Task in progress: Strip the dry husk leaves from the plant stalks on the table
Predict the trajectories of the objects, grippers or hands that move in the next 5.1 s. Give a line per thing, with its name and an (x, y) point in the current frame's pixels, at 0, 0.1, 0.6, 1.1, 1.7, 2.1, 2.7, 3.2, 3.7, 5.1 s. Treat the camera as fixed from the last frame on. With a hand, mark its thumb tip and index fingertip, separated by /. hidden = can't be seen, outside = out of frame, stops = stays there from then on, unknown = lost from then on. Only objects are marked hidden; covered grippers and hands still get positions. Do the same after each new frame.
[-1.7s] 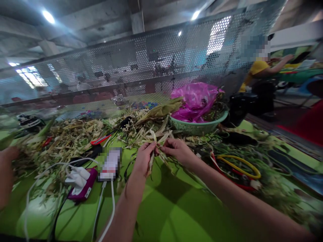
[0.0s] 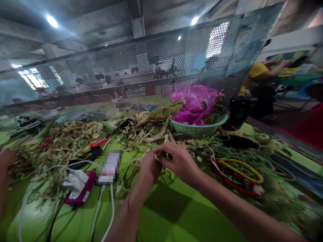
bunch of dry husk strips: (161, 155) (161, 157) (159, 148) (154, 147) (163, 146) (159, 148) (157, 149) (162, 148) (162, 148) (159, 147)
left hand: (165, 155)/(161, 158) (164, 154)/(161, 157) (161, 149)/(161, 148) (157, 145)/(157, 146) (163, 148)/(165, 155) (159, 145)/(160, 150) (159, 148)/(159, 151) (165, 151)/(165, 154) (162, 149)/(163, 154) (159, 146)/(160, 151)
right hand: (161, 157)/(154, 153) (162, 156)/(158, 157) (165, 148)/(163, 149) (167, 152)/(156, 149) (166, 146)/(168, 149) (164, 148)/(166, 146) (163, 150)/(159, 150) (167, 146)/(167, 147) (166, 147)/(165, 146) (163, 145)/(161, 146)

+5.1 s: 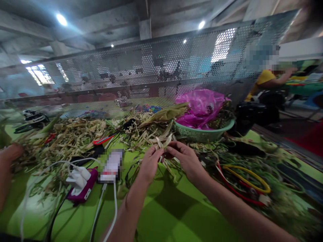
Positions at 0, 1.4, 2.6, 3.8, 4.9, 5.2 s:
bunch of dry husk strips: (164, 149) (164, 155) (164, 156) (165, 157) (164, 157) (166, 160)
left hand: (163, 148)/(164, 153) (167, 160)/(161, 157) (167, 159)/(161, 156) (170, 161)/(163, 159) (171, 159)/(163, 157) (174, 163)/(164, 161)
right hand: (168, 148)/(166, 148) (170, 155)/(169, 157) (169, 154)/(169, 158) (169, 156)/(168, 159) (169, 154)/(167, 154) (169, 156)/(168, 159)

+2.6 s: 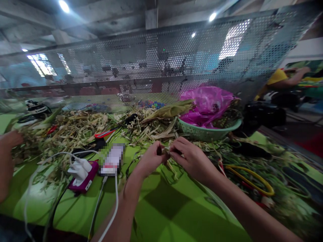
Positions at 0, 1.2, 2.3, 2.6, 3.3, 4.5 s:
left hand: (169, 156)/(164, 153) (173, 158)/(165, 156) (174, 156)/(165, 154) (176, 160)/(166, 157) (172, 151)/(165, 150) (169, 145)/(170, 147)
right hand: (173, 151)/(172, 155) (172, 153)/(171, 156) (172, 150)/(170, 151) (172, 153)/(170, 156) (171, 149)/(168, 149) (172, 150)/(170, 151)

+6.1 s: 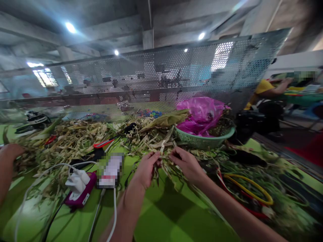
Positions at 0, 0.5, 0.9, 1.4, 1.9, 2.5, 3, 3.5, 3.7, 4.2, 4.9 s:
bunch of dry husk strips: (161, 157) (168, 158) (168, 159) (173, 164) (167, 158) (164, 154) (161, 155) (163, 153) (162, 155) (159, 155) (163, 157)
left hand: (161, 151)/(160, 156) (169, 155)/(168, 162) (173, 162)/(174, 166) (178, 167)/(180, 174) (165, 155)/(167, 158) (164, 152)/(166, 154) (161, 151)/(164, 154) (163, 152)/(166, 150) (163, 152)/(165, 154) (161, 151)/(162, 154) (165, 154)/(164, 158)
right hand: (169, 155)/(172, 159) (170, 152)/(173, 156) (170, 154)/(169, 151) (170, 153)/(174, 155) (171, 151)/(171, 155) (169, 152)/(171, 160) (167, 156)/(170, 161) (167, 160)/(169, 161) (167, 158)/(169, 162) (166, 158)/(168, 162) (168, 155)/(171, 161)

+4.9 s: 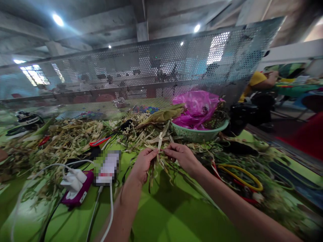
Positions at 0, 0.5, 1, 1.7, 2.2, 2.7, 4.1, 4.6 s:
left hand: (161, 149)/(160, 153) (159, 147)/(160, 143) (157, 146)/(156, 144) (156, 146)/(155, 148) (162, 149)/(162, 150) (166, 155)/(164, 156) (161, 149)/(161, 150) (164, 152)/(160, 154)
right hand: (164, 150)/(167, 155) (161, 152)/(162, 155) (160, 151)/(157, 152) (161, 153)/(163, 149) (165, 147)/(165, 149) (165, 146)/(168, 151) stops

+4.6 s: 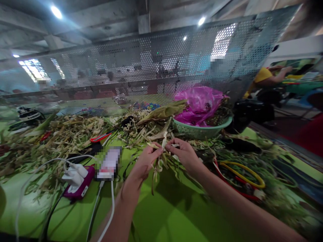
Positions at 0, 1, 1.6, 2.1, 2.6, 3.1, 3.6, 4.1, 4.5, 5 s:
left hand: (166, 148)/(161, 150) (158, 143)/(157, 145) (162, 145)/(161, 147) unknown
right hand: (165, 144)/(168, 148) (162, 149)/(165, 155) (166, 144)/(167, 147) (167, 147)/(163, 141) (166, 148)/(165, 149) (167, 150)/(163, 149) (163, 155)/(160, 154) (165, 152)/(163, 152) (168, 147)/(167, 149) (166, 147)/(169, 151)

